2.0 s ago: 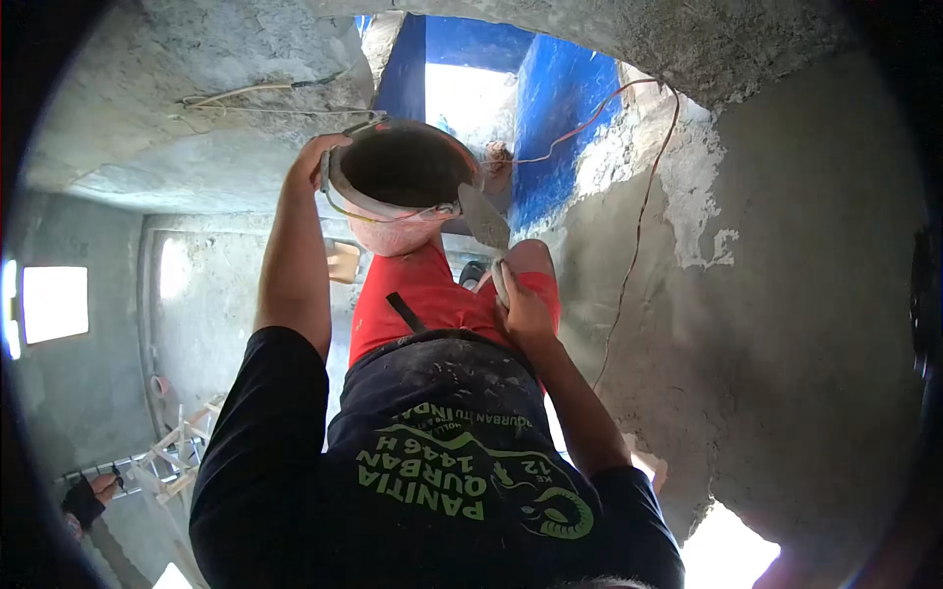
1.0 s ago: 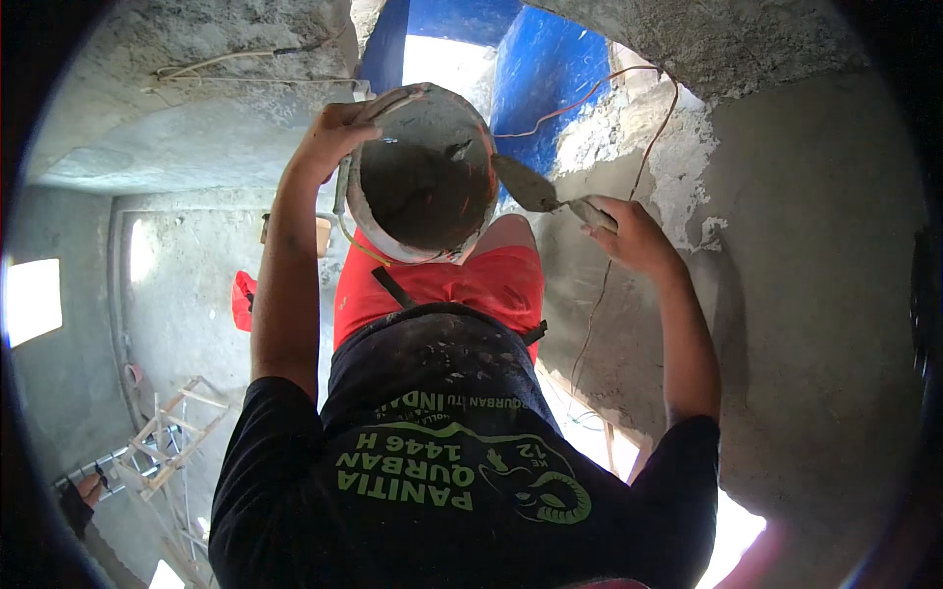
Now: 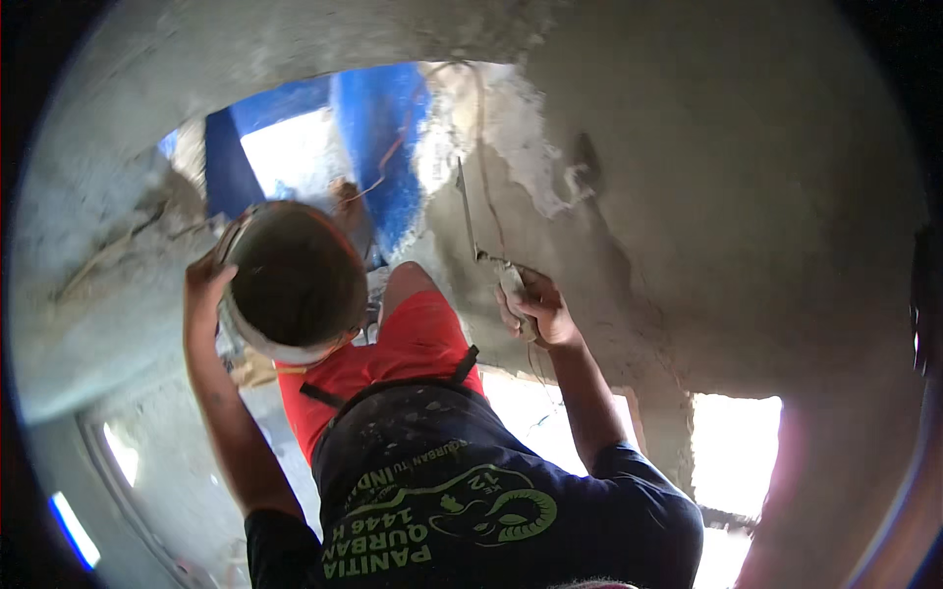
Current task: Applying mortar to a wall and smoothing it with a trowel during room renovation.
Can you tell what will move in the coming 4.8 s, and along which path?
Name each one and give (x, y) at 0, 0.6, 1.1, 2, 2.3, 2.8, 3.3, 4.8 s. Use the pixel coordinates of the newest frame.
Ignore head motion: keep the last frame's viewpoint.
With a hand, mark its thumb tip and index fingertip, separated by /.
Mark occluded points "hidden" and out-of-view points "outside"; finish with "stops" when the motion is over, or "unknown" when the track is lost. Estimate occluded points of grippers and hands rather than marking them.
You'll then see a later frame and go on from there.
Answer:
orange mortar bucket: (293, 281) (304, 284) (305, 282) (311, 291) (317, 285) (321, 292) (333, 291) (338, 287)
pointed metal trowel: (476, 236) (588, 224) (567, 226) (582, 225) (462, 285) (396, 295) (374, 304) (519, 242)
left hand: (233, 267)/(237, 247) (245, 263)/(250, 246) (246, 266)/(250, 247) (252, 260)/(251, 245) (263, 266)/(265, 257) (279, 269)/(280, 259) (296, 265)/(297, 250) (304, 249)/(298, 244)
right hand: (515, 299)/(497, 276) (574, 281)/(590, 249) (561, 268)/(567, 242) (575, 278)/(584, 248) (513, 322)/(509, 303) (454, 297)/(430, 283) (420, 274)/(426, 278) (529, 309)/(529, 284)

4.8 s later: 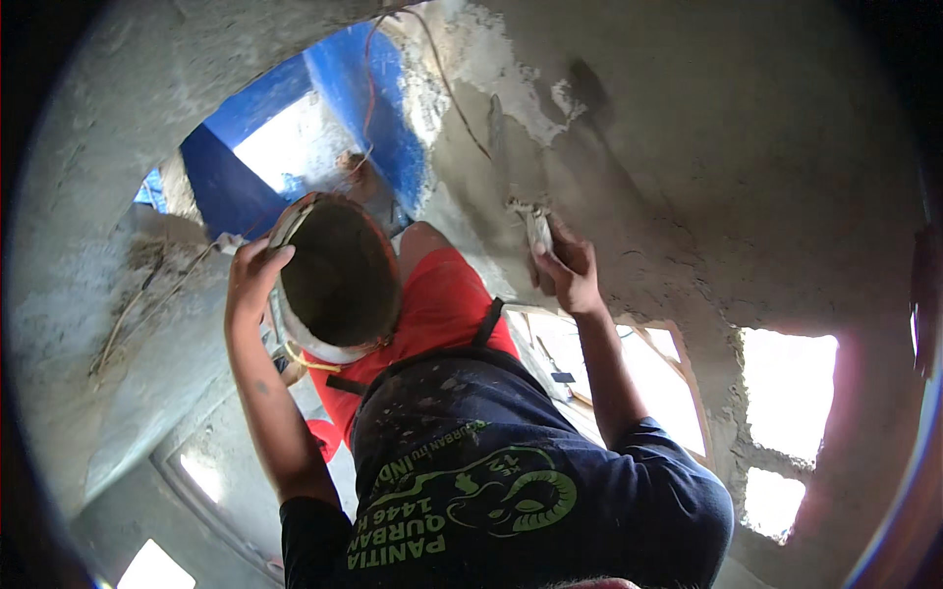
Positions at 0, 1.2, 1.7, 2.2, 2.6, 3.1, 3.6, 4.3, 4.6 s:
orange mortar bucket: (336, 277) (320, 296) (326, 296) (322, 300) (317, 304) (316, 304) (319, 298) stops
pointed metal trowel: (508, 180) (380, 269) (377, 324) (358, 324) (332, 252) (337, 328) (368, 306) (565, 161) (579, 146)
left hand: (290, 251)/(286, 247) (271, 305)/(266, 282) (283, 300)/(277, 267) (275, 314)/(266, 279) (271, 324)/(260, 289) (270, 314)/(260, 282) (263, 308)/(258, 296) (251, 296)/(252, 283) (246, 298)/(244, 283)
right hand: (536, 251)/(532, 222) (439, 262)/(423, 250) (385, 237)/(387, 231) (375, 292)/(381, 303) (363, 259)/(368, 263) (352, 299)/(369, 306) (425, 293)/(399, 320) (570, 235)/(575, 197) (569, 217)/(582, 178)

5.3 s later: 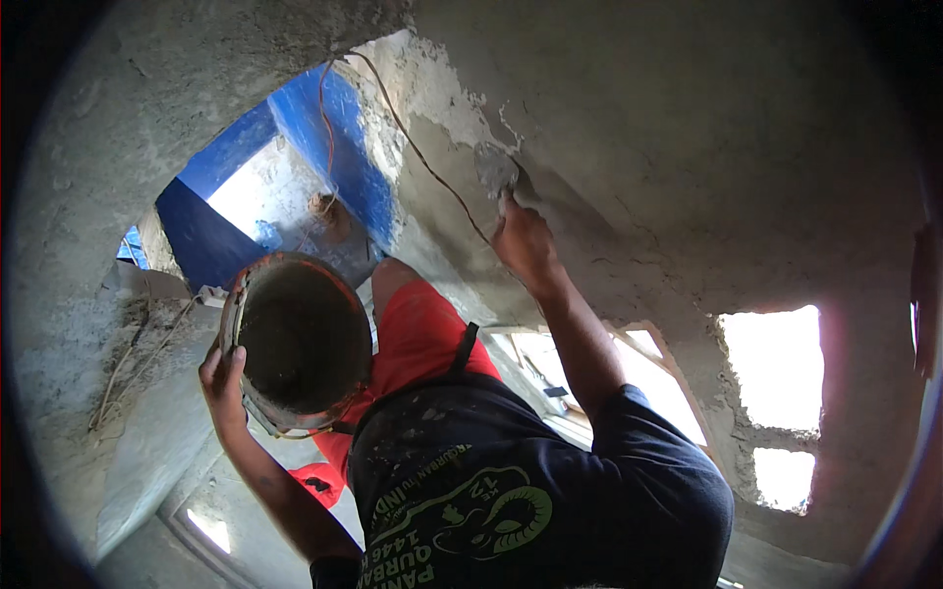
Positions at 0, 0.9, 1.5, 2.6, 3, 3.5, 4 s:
pointed metal trowel: (500, 180) (533, 179) (539, 205) (554, 190) (527, 178) (566, 178) (528, 189)
right hand: (503, 222)/(509, 190) (534, 224)/(537, 185) (541, 259)/(548, 220) (567, 237)/(568, 198) (536, 216)/(539, 188) (572, 230)/(577, 195) (541, 224)/(545, 196)

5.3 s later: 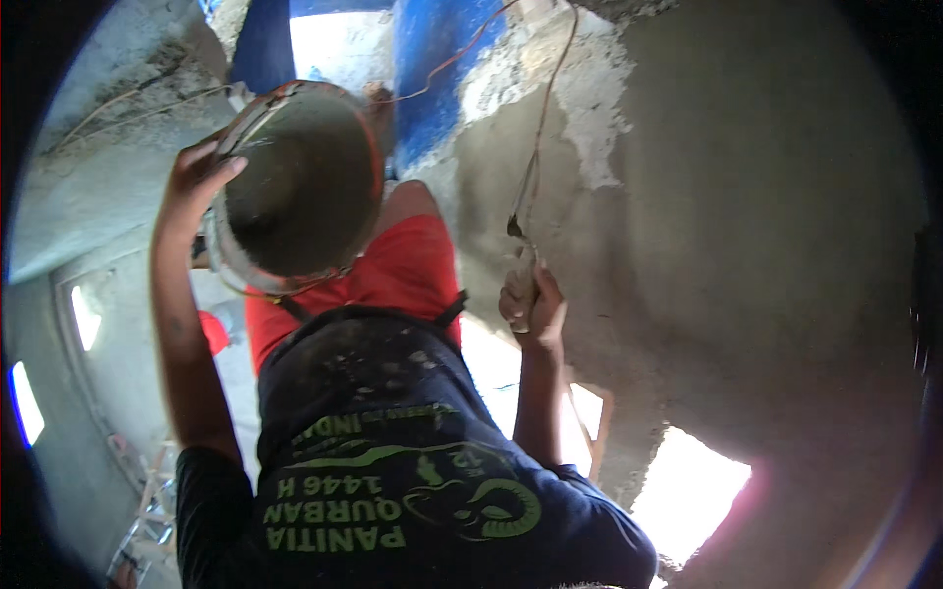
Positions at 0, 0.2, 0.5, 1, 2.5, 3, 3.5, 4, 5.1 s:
orange mortar bucket: (298, 187) (303, 178) (293, 168) (281, 162) (296, 204) (312, 193) (310, 193) (298, 197) (290, 198)
pointed metal trowel: (520, 221) (469, 214) (415, 211) (373, 224) (290, 235) (338, 235) (557, 169) (613, 164) (599, 233)
left hand: (240, 163)/(239, 141) (245, 147)/(253, 132) (233, 132)/(241, 125) (218, 129)/(227, 122) (242, 193)/(256, 148) (252, 168)/(261, 147) (256, 151)/(266, 130) (237, 164)/(245, 139) (223, 168)/(229, 147)
right hand: (540, 264)/(515, 259) (504, 264)/(471, 267) (459, 248)/(423, 258) (411, 250)/(394, 261) (323, 224)/(338, 226) (401, 240)/(386, 262) (549, 232)/(536, 207) (571, 216)/(601, 187) (570, 283)/(589, 249)

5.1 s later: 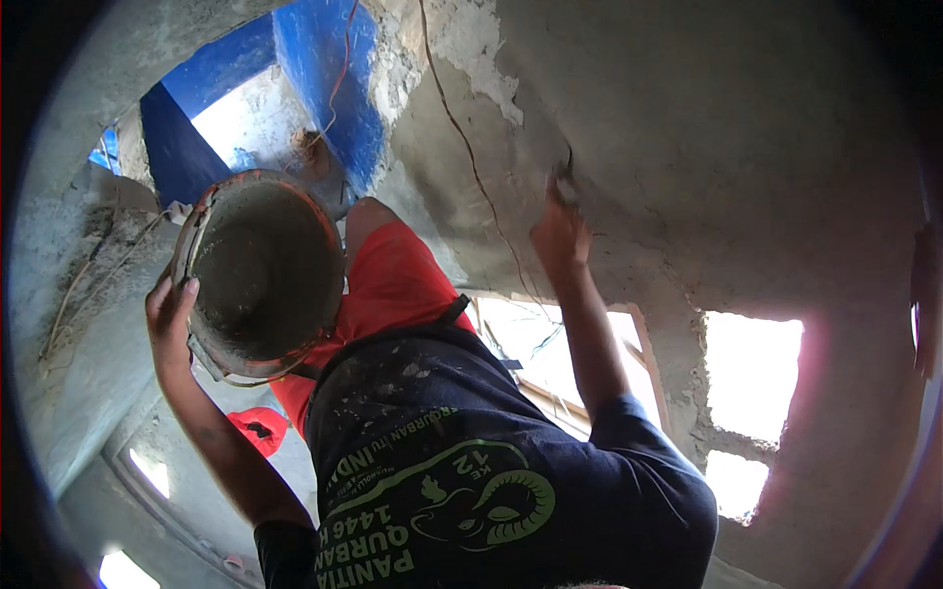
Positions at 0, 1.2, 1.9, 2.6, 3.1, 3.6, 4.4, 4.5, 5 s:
pointed metal trowel: (554, 162) (529, 177) (518, 132) (530, 142) (413, 229) (291, 294) (331, 279) (378, 239) (508, 136)
left hand: (192, 282)/(190, 262) (194, 285)/(187, 269) (191, 282)/(186, 263) (188, 280)/(179, 266) (213, 274)/(209, 253) (217, 285)/(213, 247) (202, 280)/(198, 266) (195, 284)/(193, 267) (204, 278)/(198, 251)
right hand: (550, 221)/(553, 181) (528, 223)/(533, 185) (519, 191)/(517, 158) (532, 199)/(532, 168) (460, 253)/(449, 235) (313, 272)/(313, 268) (417, 280)/(385, 281) (450, 277)/(413, 254) (508, 194)/(514, 158)

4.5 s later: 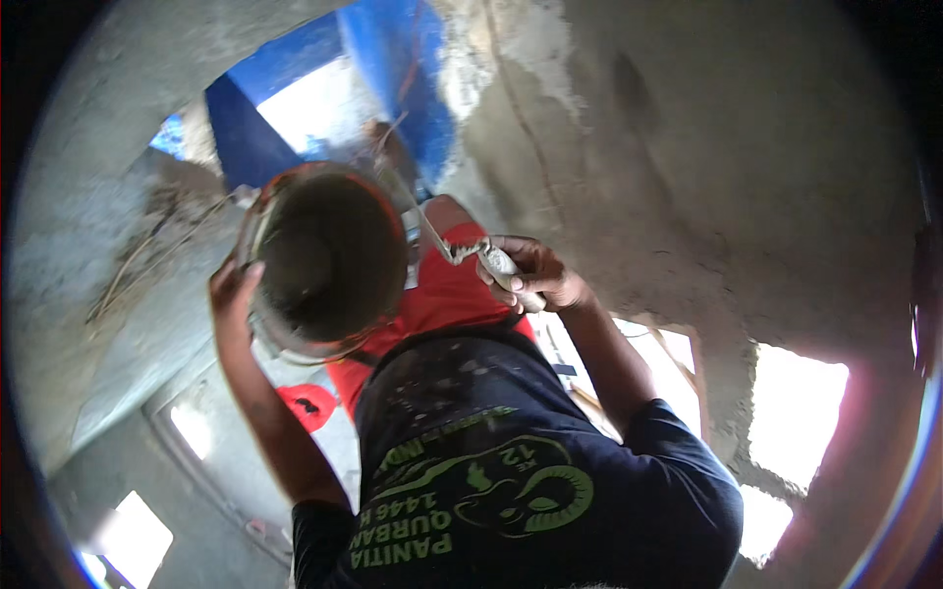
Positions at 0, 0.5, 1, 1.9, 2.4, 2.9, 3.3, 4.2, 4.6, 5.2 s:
pointed metal trowel: (442, 239) (575, 141) (578, 169) (596, 206) (567, 172) (600, 178) (593, 135) (584, 183) (565, 166) (593, 221)
left hand: (257, 269)/(255, 252) (266, 264)/(261, 238) (257, 272)/(247, 255) (258, 267)/(253, 249) (262, 269)/(255, 244) (257, 263)/(241, 250) (258, 257)/(243, 243) (269, 247)/(255, 232) (270, 248)/(254, 234) (271, 244)/(261, 227)
right hand: (511, 281)/(476, 255) (574, 199)/(580, 164) (571, 217)/(584, 184) (588, 253)/(597, 222) (565, 204)/(571, 178) (595, 226)/(603, 196) (589, 189)/(594, 160) (580, 230)/(592, 193) (560, 203)/(568, 171) (590, 256)/(601, 231)

